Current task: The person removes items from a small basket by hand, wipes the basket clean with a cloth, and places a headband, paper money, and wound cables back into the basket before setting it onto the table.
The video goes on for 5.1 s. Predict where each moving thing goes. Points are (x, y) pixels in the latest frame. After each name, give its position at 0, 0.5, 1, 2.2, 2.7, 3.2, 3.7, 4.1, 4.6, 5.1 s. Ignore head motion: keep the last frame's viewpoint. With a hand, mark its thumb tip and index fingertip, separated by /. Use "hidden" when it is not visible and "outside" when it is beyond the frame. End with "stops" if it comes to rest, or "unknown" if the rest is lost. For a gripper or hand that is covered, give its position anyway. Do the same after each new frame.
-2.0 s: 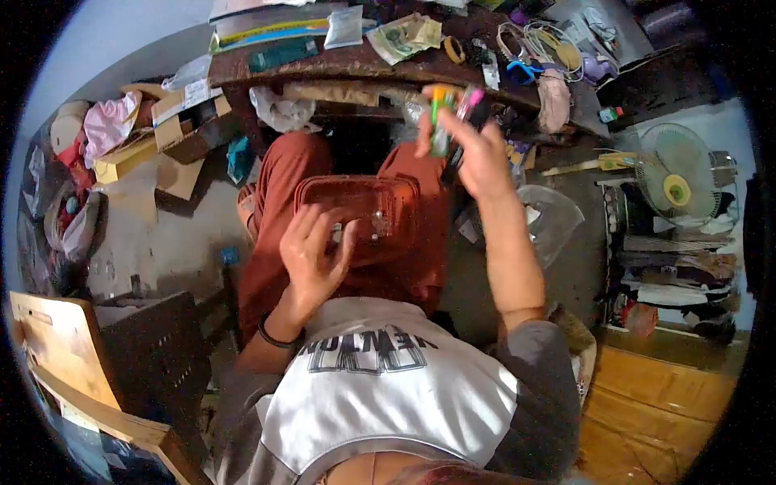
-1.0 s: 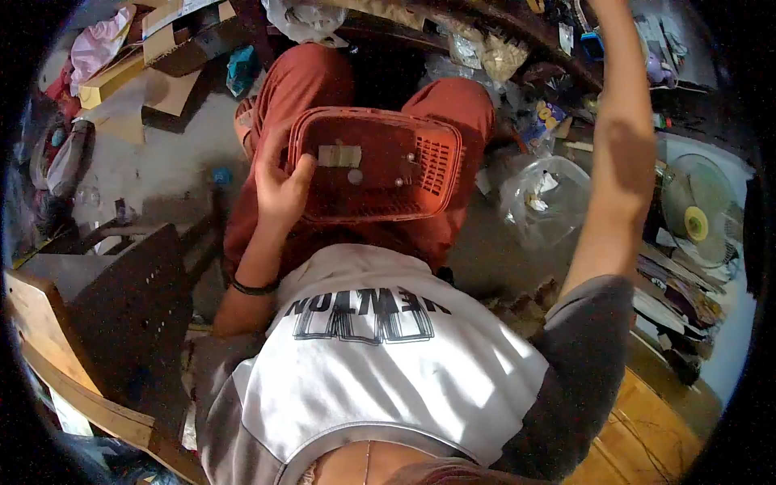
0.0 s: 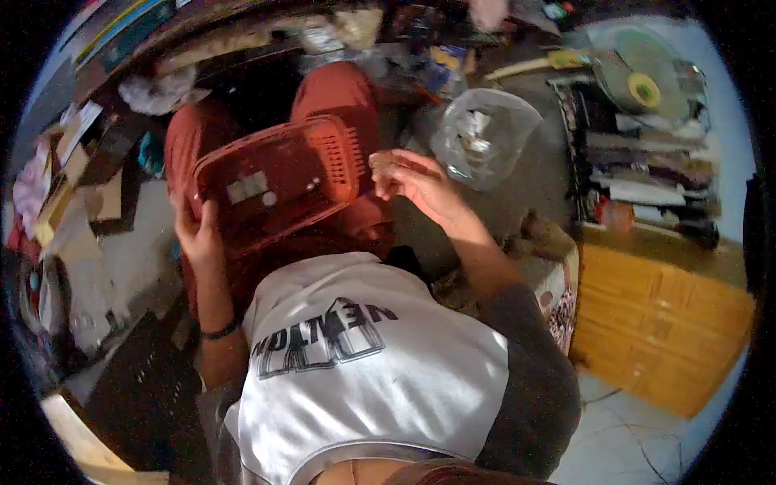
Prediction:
pearl earring: (316, 181) (316, 181) hidden (276, 179) (276, 179) (275, 178) (275, 178) (283, 172) (280, 163) (284, 94)
pearl earring: (310, 187) (310, 187) hidden hidden hidden hidden (270, 169) (276, 164) (288, 148) (252, 92)
small clear scrap: (380, 162) (399, 153) hidden hidden hidden hidden hidden hidden hidden hidden
right hand: (395, 169)/(378, 160) (409, 156)/(405, 150) (316, 185)/(316, 183) (285, 181)/(262, 168) (270, 208)/(260, 203) (266, 203)/(252, 198) (286, 187)/(246, 154) (282, 174)/(251, 149) (294, 155)/(267, 150) (287, 74)/(271, 89)

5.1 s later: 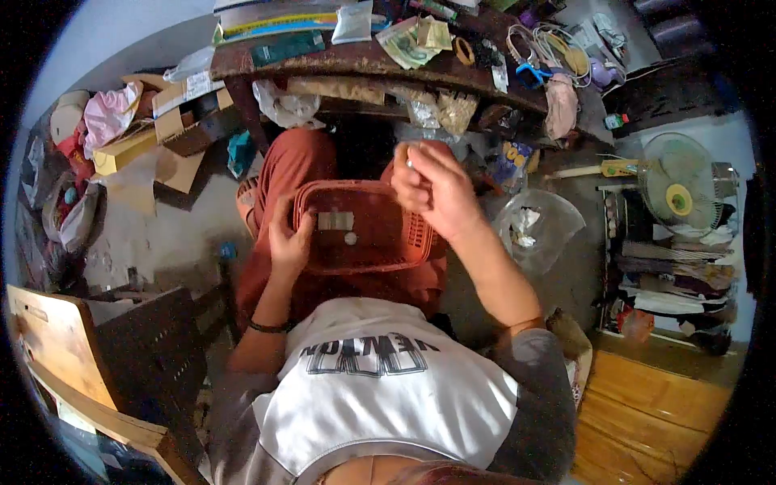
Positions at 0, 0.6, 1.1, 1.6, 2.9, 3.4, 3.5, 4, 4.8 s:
pearl earring: (409, 164) (369, 84) (371, 165) (384, 185) (386, 197) (396, 210) (391, 208) (375, 222) (385, 219)
pearl earring: (377, 149) (363, 74) (375, 157) (387, 177) hidden (381, 205) (376, 199) (376, 210) (384, 210)
left hand: (309, 211)/(305, 197) (307, 211)/(302, 194) (311, 209)/(294, 192) (312, 209)/(291, 189) (328, 223)/(317, 205) (346, 231)/(342, 221) (350, 230)/(351, 223) (352, 234)/(361, 230) (354, 234)/(362, 234)
right hand: (414, 149)/(400, 156) (380, 77)/(352, 58) (377, 166)/(355, 138) (386, 195)/(368, 163) (399, 197)/(377, 191) (396, 212)/(371, 191) (391, 217)/(364, 178) (385, 223)/(365, 194) (394, 210)/(376, 197)

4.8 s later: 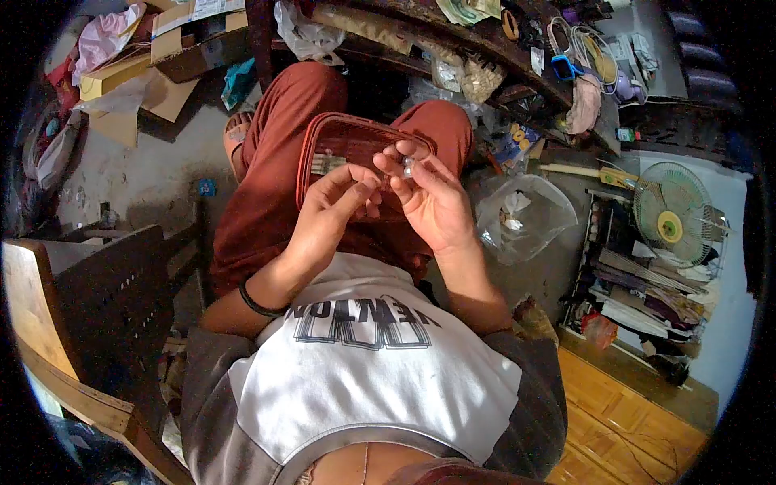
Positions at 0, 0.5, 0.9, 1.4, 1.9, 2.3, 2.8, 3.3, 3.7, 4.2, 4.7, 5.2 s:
folded banknote: (329, 164) (329, 164) (329, 164) (329, 164) (329, 164) (331, 166) (417, 121) (459, 38) outside stops
silver coin: (343, 186) (343, 186) (343, 186) (343, 186) (343, 186) (343, 186) (343, 186) (343, 186) (357, 91) outside hidden hidden
pearl earring: (407, 172) (417, 174) (413, 174) (402, 184) (267, 188) (284, 202) hidden hidden hidden hidden hidden hidden
pearl earring: (407, 162) (416, 164) (416, 163) (409, 176) (271, 178) hidden hidden hidden hidden hidden hidden hidden
left hand: (368, 183)/(376, 185) (370, 181)/(379, 185) (371, 185)/(380, 187) (364, 168)/(387, 181) (268, 141)/(286, 163) (281, 157)/(301, 160) (315, 149)/(320, 153) (316, 163)/(294, 166) (307, 162)/(302, 147) (317, 164)/(304, 170) (318, 154)/(314, 151) (315, 138)/(313, 136)
right hand: (420, 164)/(400, 146) (433, 157)/(413, 149) (430, 161)/(411, 152) (409, 180)/(390, 165) (391, 185)/(394, 170) (342, 171)/(343, 151) (446, 133)/(440, 131) (501, 43)/(500, 41) (362, 184)/(340, 178) (431, 38)/(427, 34) unknown

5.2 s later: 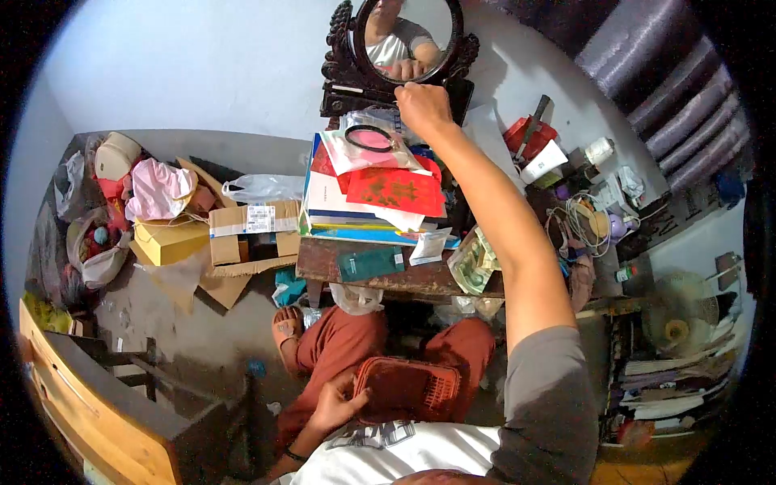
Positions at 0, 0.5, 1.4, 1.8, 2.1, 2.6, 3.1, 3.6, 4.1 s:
red plastic basket: (406, 390) (427, 358) (569, 393) (556, 403) (589, 402) (585, 388) (567, 376) (430, 385) (416, 381)
left hand: (370, 390)/(367, 386) (369, 365)/(371, 354) (495, 230)/(498, 239) (466, 203)/(456, 194) (479, 207)/(467, 197) (525, 216)/(522, 202) (524, 411)/(529, 373) (389, 404)/(392, 381) (379, 400)/(382, 382)
right hand: (401, 98)/(405, 99) (499, 272)/(493, 256) (580, 425)/(589, 418) (576, 429)/(582, 423) (595, 423)/(614, 420) (591, 407)/(606, 398) (584, 413)/(592, 403) (534, 372)/(540, 350) (583, 269)/(595, 268)

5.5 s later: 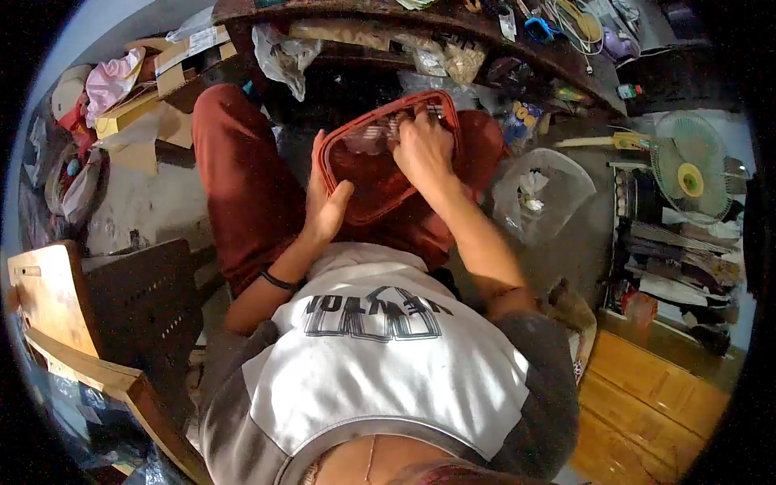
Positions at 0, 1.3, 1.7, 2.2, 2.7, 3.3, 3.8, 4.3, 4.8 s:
red plastic basket: (386, 158) (370, 153) (384, 173) (397, 182) (391, 185) (403, 180) (395, 166) (403, 163) (403, 152)
pink cloth: (383, 132) (390, 135) (376, 169) (399, 176) (392, 183) (364, 208) (360, 203) (369, 201) (450, 174)
left hand: (350, 184)/(321, 133) (331, 178)/(325, 137) (345, 185)/(338, 139) (359, 184)/(348, 144) (354, 184)/(345, 151) (358, 176)/(351, 151) (348, 141)/(346, 140) (356, 128)/(353, 135) (364, 118)/(362, 114)
right hand: (399, 147)/(408, 129) (407, 146)/(409, 143) (396, 179)/(395, 174) (414, 184)/(412, 179) (399, 199)/(399, 189) (387, 223)/(380, 218) (374, 238)/(366, 230) (391, 226)/(383, 222) (460, 190)/(459, 176)

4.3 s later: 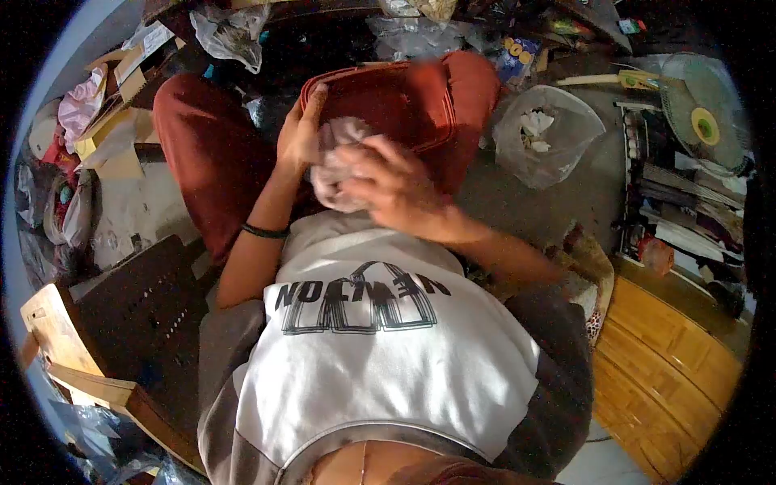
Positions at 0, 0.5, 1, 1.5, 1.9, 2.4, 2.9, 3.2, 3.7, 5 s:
red plastic basket: (378, 115) (374, 103) (375, 100) (396, 89) (409, 51) (411, 158) (407, 170) (409, 179) (401, 181) (369, 163)
pink cloth: (341, 164) (434, 119) (394, 134) (417, 105) (436, 82) (347, 64) (438, 88) (379, 96) (385, 97) (444, 164)
left hand: (315, 86)/(320, 94) (319, 75)/(324, 70) (340, 108)/(312, 66) (377, 90)/(341, 32) (404, 108)/(364, 18) (374, 101)/(361, 63) (368, 144)/(371, 99) (382, 134)/(374, 97) (372, 145)/(368, 104) (327, 165)/(319, 128)
right hand: (365, 189)/(354, 186) (447, 137)/(443, 122) (399, 164)/(407, 123) (407, 85)/(404, 62) (451, 49)/(435, 22) (371, 108)/(338, 78) (440, 112)/(445, 83) (395, 129)/(386, 98) (401, 124)/(394, 101) (441, 191)/(449, 169)

